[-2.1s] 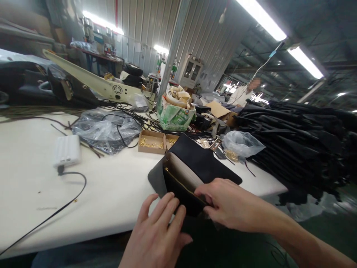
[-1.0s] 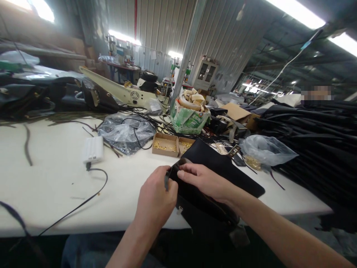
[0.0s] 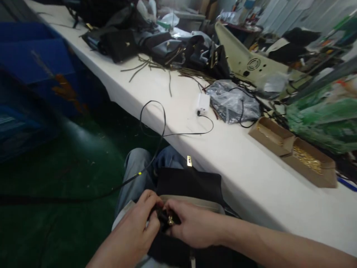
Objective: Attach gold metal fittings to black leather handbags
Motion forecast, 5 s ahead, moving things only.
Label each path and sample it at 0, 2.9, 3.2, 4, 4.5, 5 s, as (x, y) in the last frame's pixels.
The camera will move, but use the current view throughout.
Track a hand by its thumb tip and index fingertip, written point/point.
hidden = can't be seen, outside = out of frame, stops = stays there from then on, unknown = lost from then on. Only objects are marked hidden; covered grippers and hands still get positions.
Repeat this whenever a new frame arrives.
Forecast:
black leather handbag with gold clasp: (189, 208) (191, 211) (178, 201) (179, 211) (184, 211) (181, 213)
left hand: (154, 211)/(165, 212) (154, 214)/(160, 202) (145, 218)/(153, 201) (148, 221)/(154, 224) (156, 237)/(160, 235) (151, 232)/(154, 232)

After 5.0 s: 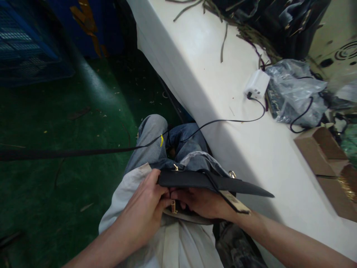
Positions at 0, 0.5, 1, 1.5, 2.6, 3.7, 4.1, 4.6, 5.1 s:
black leather handbag with gold clasp: (200, 192) (199, 187) (201, 187) (201, 189) (201, 185) (201, 185) (202, 186) (198, 190) (195, 190)
left hand: (165, 197)/(169, 199) (169, 184)/(171, 192) (172, 182)/(175, 193) (172, 181)/(174, 190) (167, 179)/(172, 188) (165, 182)/(174, 191) (163, 184)/(167, 180) (162, 184)/(166, 183) (161, 187)/(169, 188)
right hand: (173, 192)/(175, 201) (175, 198)/(175, 198) (175, 195)/(176, 195) (173, 194)/(176, 195) (173, 191)/(175, 193) (172, 189)/(175, 183) (175, 191)/(175, 193) (169, 189)/(168, 196) (172, 191)/(169, 199)

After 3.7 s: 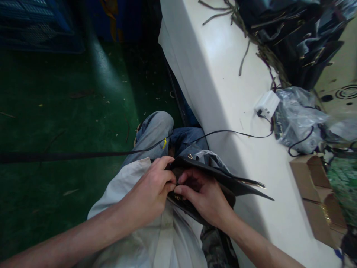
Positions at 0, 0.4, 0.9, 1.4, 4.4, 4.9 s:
black leather handbag with gold clasp: (204, 190) (205, 192) (202, 194) (200, 195) (191, 202) (211, 198)
left hand: (169, 181)/(176, 191) (167, 182)/(172, 179) (166, 183)/(169, 182) (165, 186)/(173, 188) (166, 208)/(178, 205) (183, 219)/(212, 204)
right hand: (175, 189)/(178, 184) (176, 192)/(177, 193) (173, 189)/(171, 195) (175, 192)/(173, 199) unknown

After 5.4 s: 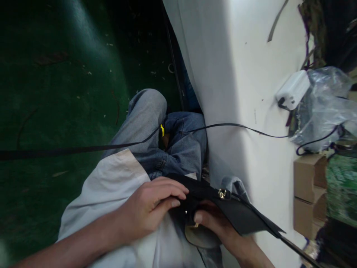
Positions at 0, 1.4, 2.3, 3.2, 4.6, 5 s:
left hand: (178, 202)/(188, 201) (187, 202)/(191, 200) (188, 198)/(193, 195) (188, 197)/(189, 193) (188, 198)/(192, 197) (187, 199)/(191, 199)
right hand: (194, 216)/(193, 207) (202, 211)/(200, 207) (206, 208)/(198, 206) (204, 207)/(200, 197) (203, 209)/(196, 202) (202, 211)/(198, 202)

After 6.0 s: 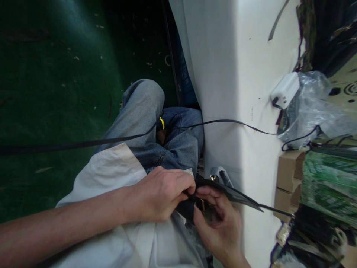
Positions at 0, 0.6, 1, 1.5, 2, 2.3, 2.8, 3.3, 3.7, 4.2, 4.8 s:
black leather handbag with gold clasp: (211, 201) (209, 197) (212, 192) (217, 195) (218, 195) (213, 197) (213, 199) (211, 195) (208, 195) (207, 196) (205, 198)
left hand: (182, 194)/(189, 196) (181, 204)/(197, 188) (201, 211)/(197, 179) (210, 213)/(197, 174) (198, 187)/(197, 170) (187, 183)/(192, 160) (180, 179)/(194, 174) (180, 183)/(175, 189) (169, 181)/(176, 166) (164, 178)/(171, 179) (166, 177)/(172, 179)
right hand: (198, 203)/(198, 192) (196, 198)/(197, 185) (193, 190)/(193, 174) (199, 186)/(192, 173) (199, 179)/(197, 170) (195, 176)/(194, 166) (193, 174)/(194, 165) (185, 182)/(186, 174) (180, 183)/(181, 177) (179, 181)/(179, 173) (179, 181)/(179, 174)

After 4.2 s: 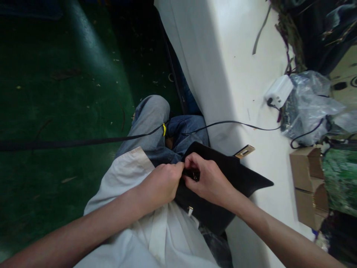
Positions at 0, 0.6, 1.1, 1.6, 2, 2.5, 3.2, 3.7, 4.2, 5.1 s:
left hand: (175, 177)/(181, 178) (177, 175)/(182, 177) (180, 173)/(183, 174) (180, 173)/(182, 175) (181, 172)/(184, 173) (179, 170)/(184, 172) (182, 172)/(188, 170) (182, 175)/(186, 178) (181, 175)/(189, 173) (185, 169)/(192, 167)
right hand: (188, 178)/(187, 170) (188, 178)/(187, 171) (188, 175)/(188, 169) (188, 176)/(187, 170) (188, 173)/(188, 169) (185, 177)/(180, 163) (183, 174)/(182, 163) (182, 171)/(184, 163) (185, 173)/(182, 162) (184, 166)/(183, 160)

